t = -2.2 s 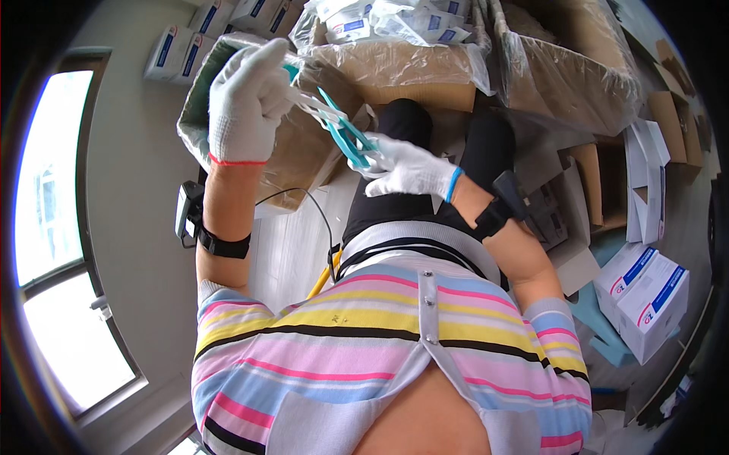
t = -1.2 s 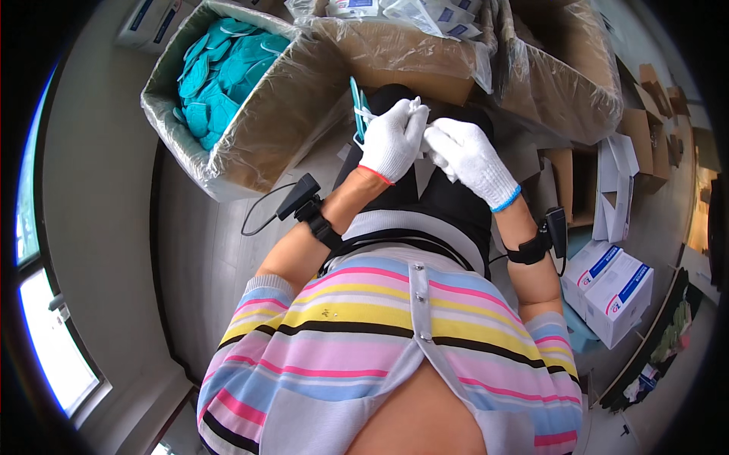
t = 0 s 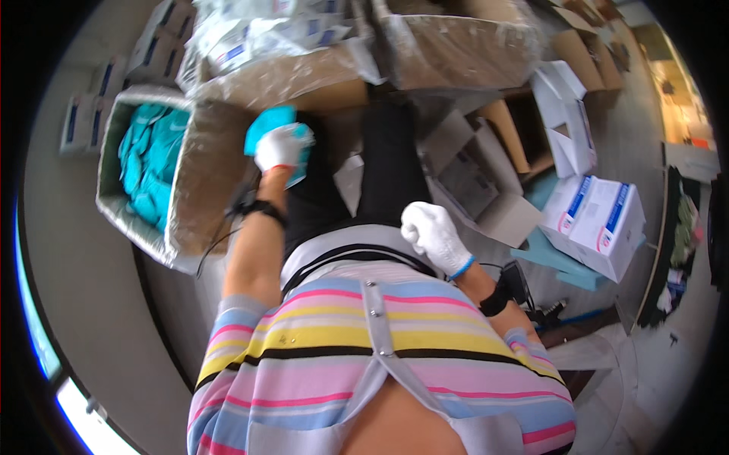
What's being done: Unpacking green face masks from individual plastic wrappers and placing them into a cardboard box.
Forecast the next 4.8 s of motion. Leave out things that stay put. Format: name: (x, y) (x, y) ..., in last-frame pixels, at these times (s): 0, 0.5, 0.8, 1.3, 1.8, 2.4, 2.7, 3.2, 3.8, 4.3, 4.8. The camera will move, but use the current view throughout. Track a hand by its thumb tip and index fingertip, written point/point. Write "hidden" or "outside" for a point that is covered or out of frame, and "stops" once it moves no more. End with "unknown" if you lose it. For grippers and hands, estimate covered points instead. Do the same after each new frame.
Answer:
green face masks: (273, 129) (277, 162) (288, 144) (325, 158) (327, 149) (324, 189) (322, 178) (321, 193) (311, 152) (364, 125) (300, 177)
bunch of white elastic straps: (276, 134) (250, 135) (253, 113) (349, 129) (359, 107) (352, 185) (333, 112) (324, 139) (350, 185) (331, 139) (336, 181)
left hand: (300, 133)/(295, 137) (226, 122)/(231, 146) (228, 101)/(241, 123) (242, 107)/(264, 109) (292, 104)/(298, 123) (294, 139)/(298, 153) (305, 140)/(311, 161) (300, 147)/(305, 158) (263, 122)/(279, 138) (230, 127)/(218, 135) (307, 156)/(307, 146)
right hand: (410, 213)/(410, 227) (495, 115)/(489, 115) (307, 156)/(316, 114) (376, 120)/(355, 121) (366, 93)/(363, 100) (359, 157)/(357, 169) (338, 107)/(325, 111) (325, 140)/(325, 141) (341, 165)/(345, 147) (371, 134)/(373, 122) (324, 176)/(305, 115)

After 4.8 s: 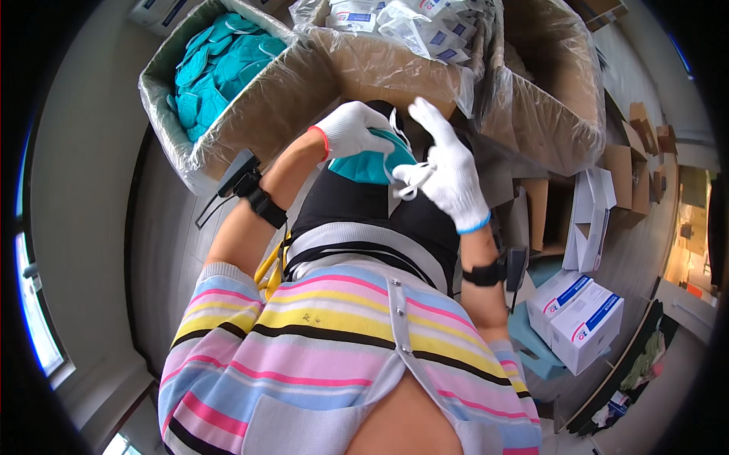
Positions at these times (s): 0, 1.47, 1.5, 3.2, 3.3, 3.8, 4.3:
green face masks: (370, 159) (330, 126) (332, 126) hidden hidden hidden hidden
bunch of white elastic straps: (412, 180) (475, 236) (481, 238) (556, 86) hidden hidden hidden
left hand: (389, 145)/(390, 136) (331, 81)/(329, 96) (326, 80)/(324, 95) (239, 115)/(229, 108) (253, 124)/(245, 115) (289, 151)/(289, 146) (304, 149)/(306, 147)
right hand: (402, 170)/(418, 110) (489, 213)/(483, 225) (496, 219)/(489, 233) (563, 81)/(566, 76) (536, 94)/(544, 96) (542, 93)/(545, 90) (574, 93)/(569, 107)

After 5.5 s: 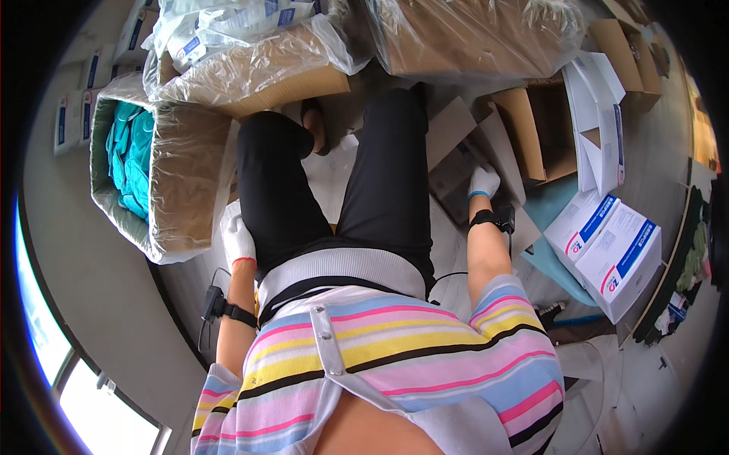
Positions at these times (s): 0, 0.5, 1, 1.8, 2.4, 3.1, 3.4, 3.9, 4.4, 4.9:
white plastic mask wrapper: (456, 182) (494, 183) (325, 203) (286, 226) (306, 204) (342, 126) (290, 197) (290, 218) (311, 217) (291, 230)
left hand: (237, 218)/(241, 213) (241, 197)/(239, 186) (307, 167)/(312, 161) (287, 173)/(279, 171) (291, 168)/(287, 166) (243, 231)/(244, 234) (239, 212)/(236, 206) (246, 174)/(257, 183) (234, 256)/(239, 261) (261, 209)/(257, 197)
right hand: (480, 167)/(480, 164) (525, 187)/(520, 184) (381, 175)/(374, 169) (292, 159)/(288, 164) (310, 143)/(304, 152) (367, 64)/(376, 72) (305, 95)/(320, 103) (304, 113)/(311, 120) (347, 95)/(355, 104) (286, 142)/(300, 136)

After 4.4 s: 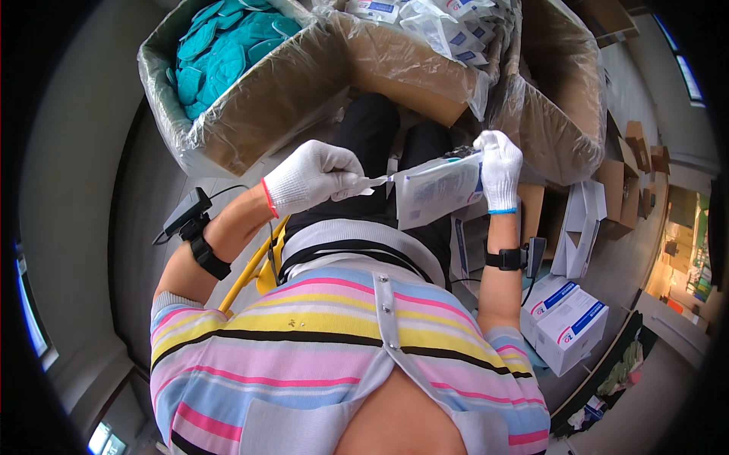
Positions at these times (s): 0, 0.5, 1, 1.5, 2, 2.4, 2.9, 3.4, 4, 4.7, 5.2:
white plastic mask wrapper: (439, 190) (415, 191) (417, 204) (413, 204) (414, 186) (407, 185) (426, 184) (395, 183) (412, 176) (428, 167) (464, 1)
green face masks: hidden hidden hidden hidden (422, 169) (406, 180) (377, 129) (412, 107) (355, 227) (384, 166) (326, 133)
left hand: (355, 183)/(357, 191) (413, 160)/(415, 150) (422, 179)/(416, 168) (417, 199)/(422, 196) (409, 182)/(407, 177) (335, 194)/(331, 191) (346, 115)/(349, 122) (376, 83)/(382, 93) (392, 180)/(398, 172) (384, 117)/(385, 116) (295, 119)/(308, 117)
right hand: (488, 131)/(480, 138) (452, 131)/(451, 134) (433, 148)/(441, 153) (417, 167)/(419, 162) (436, 140)/(434, 152) (440, 135)/(438, 148) (466, 140)/(465, 154) (422, 136)/(420, 128) (433, 130)/(430, 126) (436, 133)/(435, 135) (510, 3)/(502, 9)

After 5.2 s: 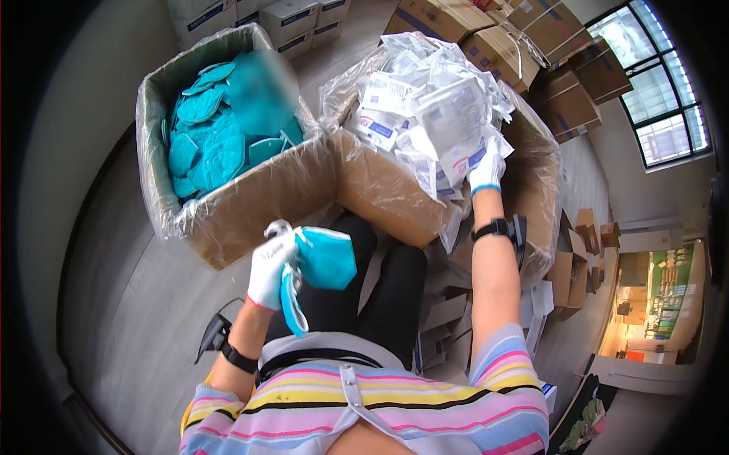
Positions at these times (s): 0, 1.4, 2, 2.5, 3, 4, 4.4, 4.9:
white plastic mask wrapper: (453, 127) (427, 146) hidden hidden hidden hidden hidden hidden
green face masks: (319, 264) (354, 237) (357, 249) (373, 277) (396, 260) (371, 305) (378, 247) (373, 237)
bunch of white elastic straps: hidden hidden hidden hidden hidden hidden (390, 295) (414, 263)
left hand: (292, 245)/(303, 244) (333, 203)/(338, 202) (331, 167)/(341, 166) (380, 211)/(378, 207) (374, 230)/(359, 238) (370, 293)/(379, 270) (375, 239)/(368, 229) (382, 231)/(378, 217)
right hand: (496, 135)/(485, 137) (433, 145)/(437, 139) (387, 274)/(383, 279) (399, 277)/(387, 272) (411, 279)/(399, 257) (399, 279)/(398, 262) (401, 284)/(396, 280) (438, 293)/(434, 291)

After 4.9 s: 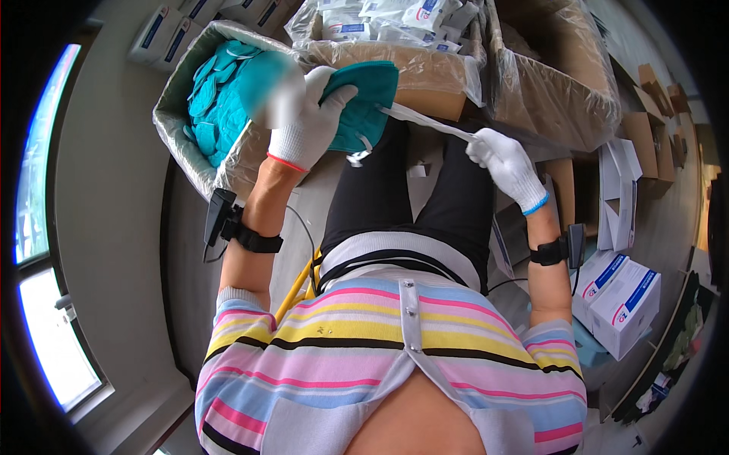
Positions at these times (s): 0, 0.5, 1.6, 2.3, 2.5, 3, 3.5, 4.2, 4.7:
green face masks: (359, 105) (391, 118) (371, 149) (399, 176) (409, 182) (352, 144) (374, 116) (413, 122) (356, 86)
bunch of white elastic straps: (435, 124) (395, 167) (408, 163) (426, 210) (436, 223) (480, 233) (406, 113) (409, 152) (428, 149)
left hand: (350, 90)/(342, 80) (376, 104)/(374, 90) (362, 120)/(369, 116) (418, 131)/(408, 146) (428, 137)/(418, 152) (322, 110)/(334, 132) (349, 85)/(358, 108) (400, 108)/(418, 83) (361, 43)/(352, 36)
right hand: (475, 149)/(473, 151) (400, 143)/(398, 128) (393, 126)/(390, 138) (432, 148)/(430, 164) (451, 157)/(445, 172) (473, 169)/(479, 188) (389, 132)/(384, 132) (421, 112)/(397, 110) (429, 135)/(421, 148)

